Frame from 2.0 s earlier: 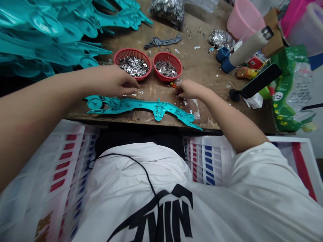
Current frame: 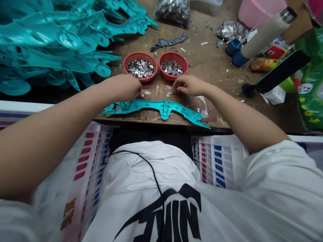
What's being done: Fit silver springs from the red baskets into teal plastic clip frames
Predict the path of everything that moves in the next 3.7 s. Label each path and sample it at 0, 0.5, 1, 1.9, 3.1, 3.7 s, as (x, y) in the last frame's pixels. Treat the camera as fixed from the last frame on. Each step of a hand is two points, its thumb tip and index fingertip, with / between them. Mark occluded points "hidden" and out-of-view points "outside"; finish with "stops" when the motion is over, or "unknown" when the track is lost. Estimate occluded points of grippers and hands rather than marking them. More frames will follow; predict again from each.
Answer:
large clear bag of silver springs: (173, 9) (173, 9) (173, 9) (173, 9) (172, 7) outside
left hand: (136, 91)/(135, 95) (141, 90)/(141, 91) (146, 95)/(150, 94) (164, 110)/(163, 110) (169, 106)/(162, 109) (153, 66)/(136, 10)
right hand: (175, 91)/(172, 90) (174, 98)/(166, 95) (172, 98)/(159, 90) (180, 69)/(176, 68) outside outside

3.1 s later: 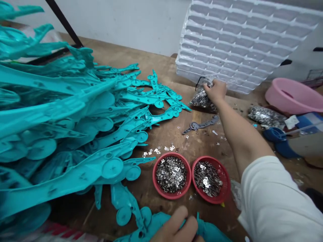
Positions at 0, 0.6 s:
large clear bag of silver springs: (204, 97) (242, 135)
left hand: (204, 237)/(194, 240) outside
right hand: (205, 85)/(208, 88) (247, 113)/(281, 132)

